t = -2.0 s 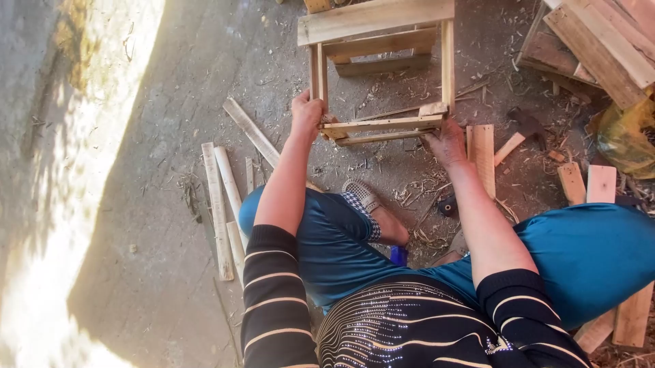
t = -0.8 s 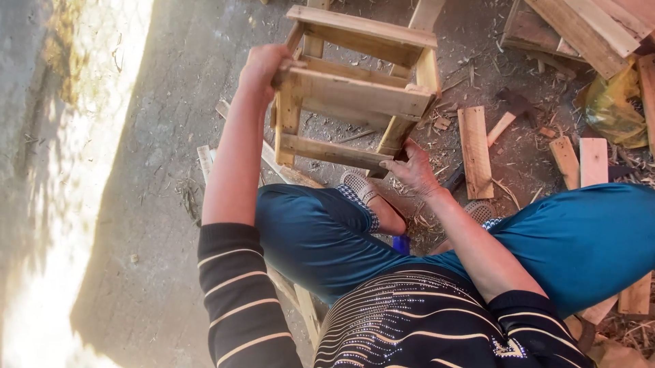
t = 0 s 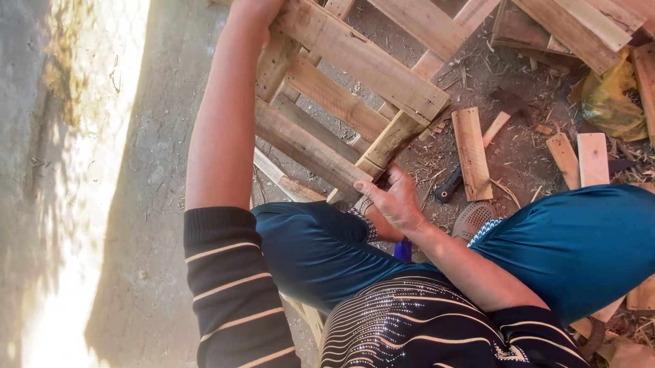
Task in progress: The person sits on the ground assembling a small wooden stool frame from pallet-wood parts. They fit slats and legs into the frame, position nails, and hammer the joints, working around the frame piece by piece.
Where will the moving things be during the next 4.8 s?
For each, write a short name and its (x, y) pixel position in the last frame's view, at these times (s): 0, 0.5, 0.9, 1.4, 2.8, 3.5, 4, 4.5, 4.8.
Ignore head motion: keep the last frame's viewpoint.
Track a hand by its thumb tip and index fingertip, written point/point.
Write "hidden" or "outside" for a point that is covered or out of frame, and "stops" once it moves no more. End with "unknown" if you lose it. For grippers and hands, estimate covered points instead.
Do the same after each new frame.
wooden stool frame: (333, 92) (352, 103) (333, 127) (330, 140) (343, 134) (350, 129) (338, 123) (337, 112) (335, 118)
right hand: (357, 187)/(365, 173) (351, 196)/(361, 181) (352, 213)/(359, 201) (344, 221)/(355, 213) (352, 210)/(356, 199) (351, 196)/(358, 186) (348, 182)/(357, 175) (393, 162)/(401, 155) (449, 161)/(473, 140)

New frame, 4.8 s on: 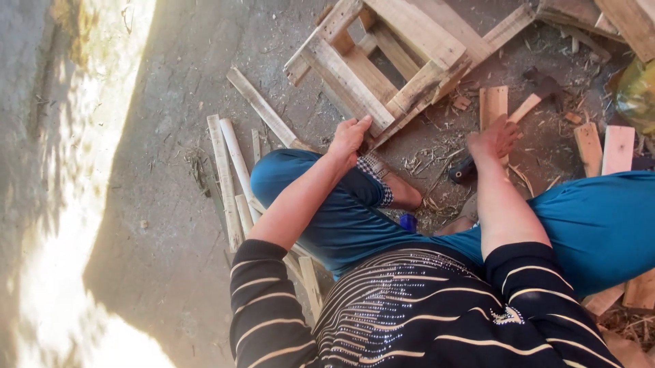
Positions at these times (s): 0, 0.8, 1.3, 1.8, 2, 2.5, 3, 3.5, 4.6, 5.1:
short wide orange-brown plank: (493, 123) (424, 124) (407, 128) (408, 133) (405, 133) (401, 131) (395, 135) (393, 136) (519, 129) (515, 134)
left hand: (366, 113)/(369, 119) (376, 108)/(374, 115) (369, 107)/(371, 116) (370, 108)/(373, 117) (371, 109)/(373, 118) (371, 110)/(373, 117) (371, 109)/(374, 117) (369, 111)/(371, 119) (367, 124)/(369, 132) (363, 127)/(363, 133)
right hand: (475, 133)/(504, 115) (420, 143)/(426, 110) (411, 149)/(409, 120) (417, 155)/(413, 125) (416, 155)/(410, 124) (414, 154)/(405, 127) (409, 155)/(399, 128) (394, 153)/(401, 126) (470, 106)/(473, 85) (509, 82)/(511, 69)

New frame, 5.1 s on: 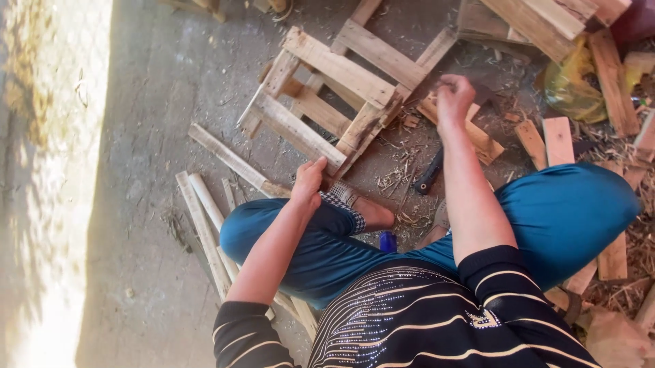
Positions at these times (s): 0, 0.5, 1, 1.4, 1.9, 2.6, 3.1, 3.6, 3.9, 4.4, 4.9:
wooden stool frame: (321, 100) (326, 103) (328, 99) (323, 98) (315, 106) (319, 105) (319, 104) (320, 103) (326, 100) (325, 95) (338, 109)
left hand: (321, 158)/(323, 163) (326, 157)/(333, 163) (328, 162)/(335, 165) (329, 162)/(336, 166) (321, 163)/(329, 164) (309, 154)/(314, 158) (323, 150)/(322, 159) (324, 159)/(321, 160) (327, 150)/(325, 159) (319, 146)/(309, 150) (261, 218)/(243, 212)
right hand: (441, 89)/(440, 78) (479, 63)/(478, 49) (546, 45)/(568, 11) (430, 43)/(432, 33) (348, 93)/(344, 75) (343, 151)/(345, 150) (437, 190)/(445, 171) (390, 180)/(391, 164) (384, 178)/(381, 165) (374, 184)/(368, 168) (367, 205)/(366, 186)

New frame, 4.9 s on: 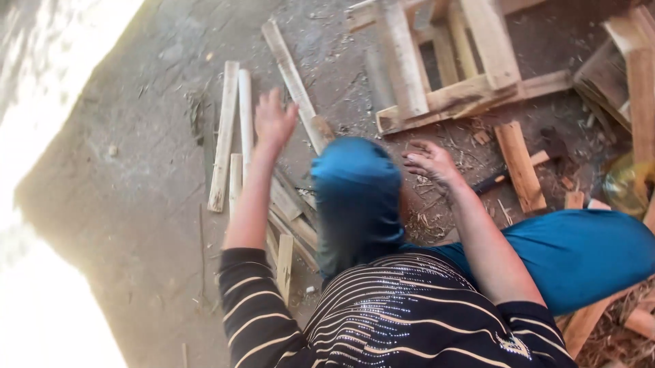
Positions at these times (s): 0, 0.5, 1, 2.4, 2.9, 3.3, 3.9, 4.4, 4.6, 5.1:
round brown wooden stick: (323, 130) (323, 130) (332, 142) (470, 143) (439, 137) (432, 132) (420, 126) stops
left hand: (298, 109)/(282, 92) (334, 164)/(317, 147) (341, 139)/(326, 135) (410, 103)/(418, 81) (413, 94)/(400, 97) (415, 94)/(402, 99) (418, 92)/(410, 103) stops
right hand: (410, 156)/(414, 140) (405, 155)/(405, 141) (415, 152)/(416, 137) (461, 140)/(473, 132) (423, 138)/(439, 128) (417, 136)/(435, 123) (413, 136)/(425, 131) (414, 133)/(426, 127) stops

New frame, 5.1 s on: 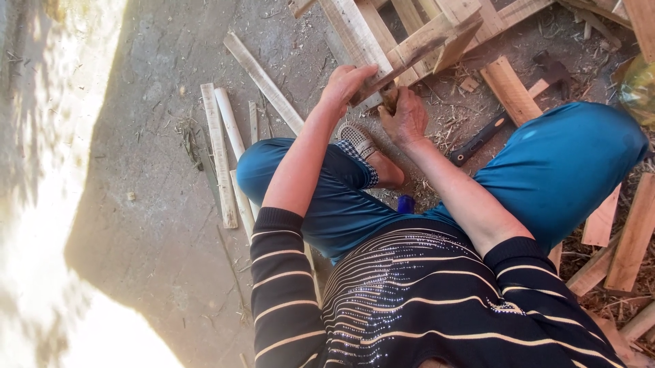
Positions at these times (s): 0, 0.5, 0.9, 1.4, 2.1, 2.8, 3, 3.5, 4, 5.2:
wooden stool frame: (389, 31) (386, 28) (388, 29) (389, 27) (400, 14) (411, 20) (409, 20) (386, 35) (385, 35) (397, 36)
short wide orange-brown plank: (512, 94) (512, 94) (512, 94) (512, 94) (512, 94) (512, 94) (512, 94) (523, 114) (542, 105) (541, 96)
round brown wooden stick: (390, 98) (391, 100) (388, 99) (387, 105) (385, 126) stops
small narrow wood slat: hidden hidden hidden hidden (607, 149) (590, 146) (602, 146) (595, 151) stops
left hand: (371, 68)/(369, 80) (371, 66)/(369, 79) (372, 63)/(370, 77) (372, 62)/(368, 75) (369, 69)/(365, 79) (373, 74)/(369, 81) (376, 74)/(371, 83) (364, 75)/(358, 78) stops
right hand: (384, 109)/(394, 98) (385, 115)/(396, 103) (380, 112)/(394, 100) (385, 127)/(403, 93) (640, 150)/(640, 145) (581, 164)/(605, 137) (580, 157)/(608, 136) (496, 143)/(488, 125) (514, 137)/(521, 115) (575, 80)/(571, 59)

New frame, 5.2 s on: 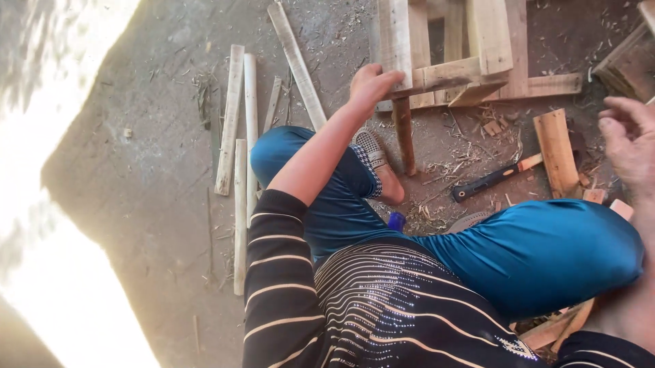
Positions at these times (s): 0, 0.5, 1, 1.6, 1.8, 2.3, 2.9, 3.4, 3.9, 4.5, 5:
wooden stool frame: (442, 43) (426, 36) (433, 37) (435, 38) (434, 41) (439, 42) (433, 27) (442, 12) (438, 13) (423, 18) (429, 33)
round brown wooden stick: (404, 135) (404, 135) (400, 121) (400, 125) (403, 125) (418, 137) (418, 159) stops
long brown plank: outside outside outside outside outside outside outside outside outside outside (416, 109)
left hand: (397, 77)/(393, 78) (385, 71)/(382, 69) (390, 74)/(386, 74) (391, 70)/(387, 72) (391, 71)/(387, 69) (390, 63)/(385, 74) (396, 66)/(394, 73) (397, 68)/(393, 75) (395, 70)/(391, 76) (388, 68)/(384, 79) (392, 66)/(382, 81)
right hand: (604, 124)/(605, 103) (442, 149)/(445, 124) (396, 130)/(397, 126) (396, 128)/(399, 119) (399, 129)/(403, 120) (425, 151)/(429, 147) (620, 100)/(621, 85) (646, 147)/outside outside outside (413, 110)/(415, 106)

